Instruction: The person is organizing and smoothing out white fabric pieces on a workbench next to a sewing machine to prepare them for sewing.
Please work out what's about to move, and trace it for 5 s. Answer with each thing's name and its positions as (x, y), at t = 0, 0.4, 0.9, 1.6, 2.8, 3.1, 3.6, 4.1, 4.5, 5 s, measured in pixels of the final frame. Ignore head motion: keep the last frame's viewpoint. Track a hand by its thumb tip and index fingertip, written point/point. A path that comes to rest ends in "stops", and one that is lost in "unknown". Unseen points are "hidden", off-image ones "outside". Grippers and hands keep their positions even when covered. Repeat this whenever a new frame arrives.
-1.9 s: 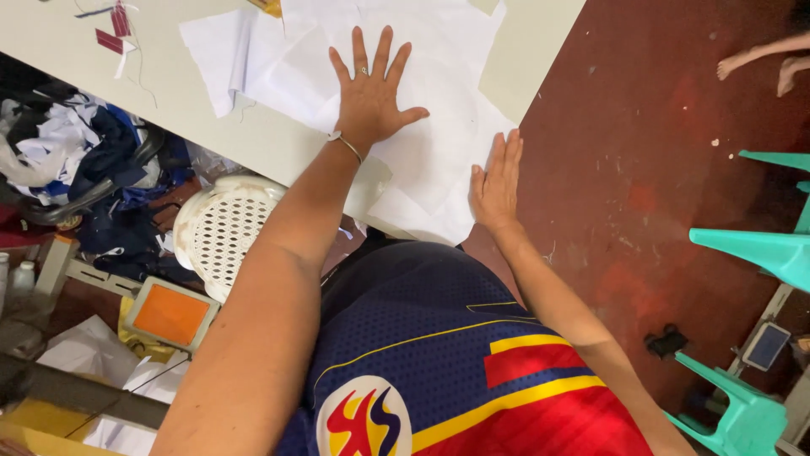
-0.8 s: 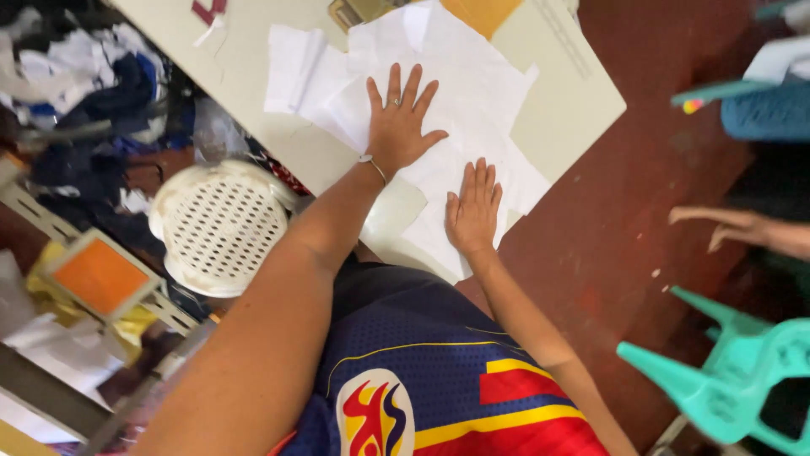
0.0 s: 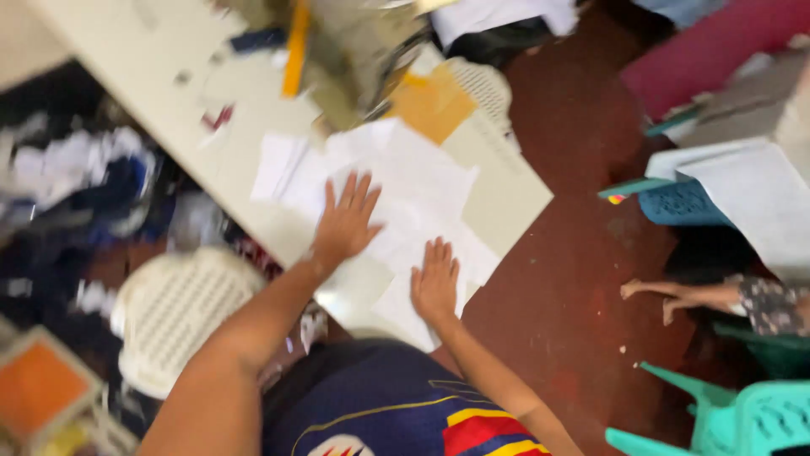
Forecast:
left hand: (381, 225)/(374, 188) (381, 240)/(377, 205) stops

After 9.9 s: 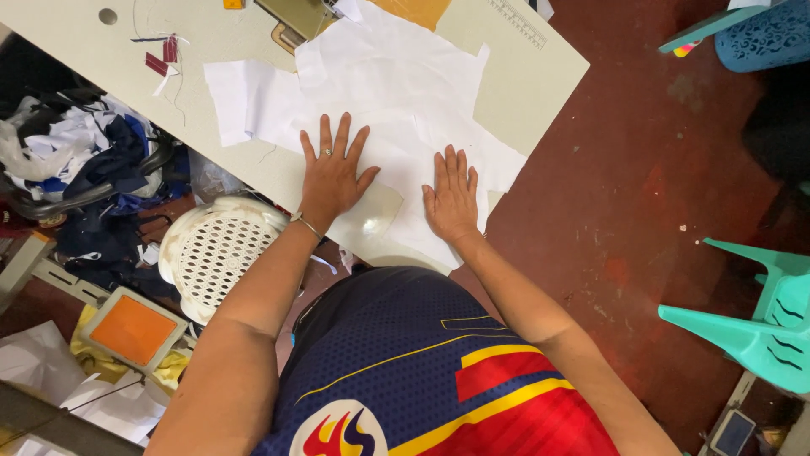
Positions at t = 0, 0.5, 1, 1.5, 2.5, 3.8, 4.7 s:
right hand: (426, 186)/(438, 156) (426, 185)/(438, 156) (426, 186)/(437, 158) (427, 184)/(438, 156) (426, 187)/(438, 157) (431, 189)/(441, 153) (442, 202)/(440, 166)

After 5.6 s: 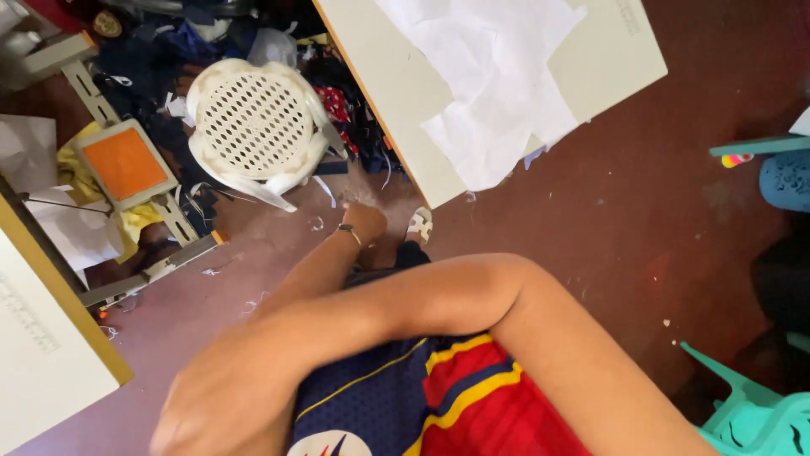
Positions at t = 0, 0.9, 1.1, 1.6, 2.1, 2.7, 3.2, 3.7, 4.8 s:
white plastic stool: (254, 123) (254, 123) (254, 123) (221, 129) (49, 133) hidden hidden hidden hidden
left hand: (375, 228)/(375, 226) (303, 282)/(299, 279) (251, 274)/(244, 263) outside outside outside outside outside unknown

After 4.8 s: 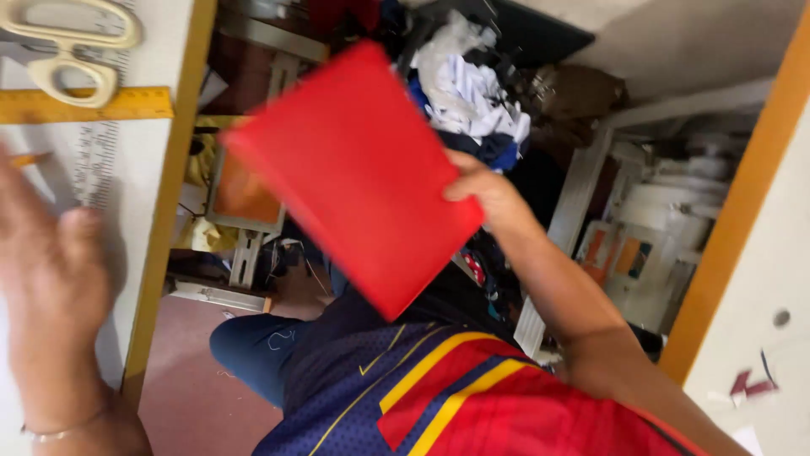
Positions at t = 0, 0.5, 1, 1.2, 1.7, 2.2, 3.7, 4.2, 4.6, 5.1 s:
red notebook: (358, 177) (492, 110) (457, 115) stops
narrow bundle of white fabric: outside outside outside outside outside outside (461, 123) stops
right hand: (449, 194)/(415, 156) (528, 137)/(518, 111) (359, 67)/(354, 70) outside outside unknown

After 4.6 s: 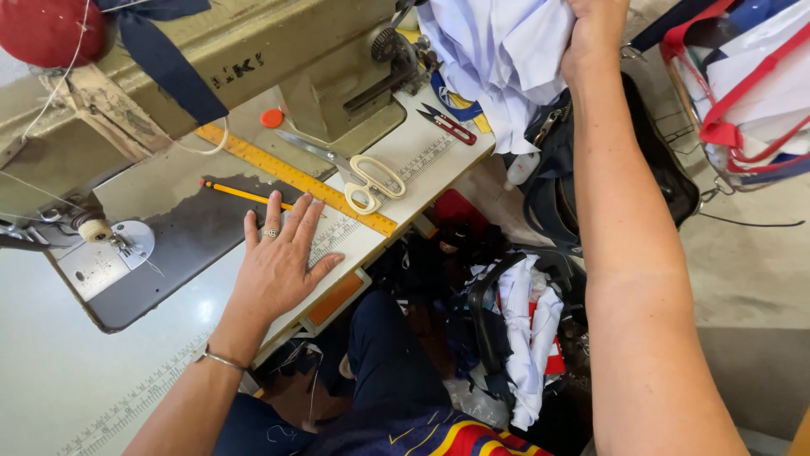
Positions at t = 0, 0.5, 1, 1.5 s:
crumpled white fabric piece: (509, 53) (472, 102) (461, 125) (474, 131)
bunch of white fabric pieces: (462, 25) (462, 25) (533, 40) (508, 27)
left hand: (341, 256)/(321, 205) (453, 145)/(413, 110) (457, 120)/(462, 115) (456, 123)/(470, 91)
right hand: (547, 4)/outside (476, 144)/(471, 139) (476, 82)/(519, 29) (533, 10)/(534, 12)

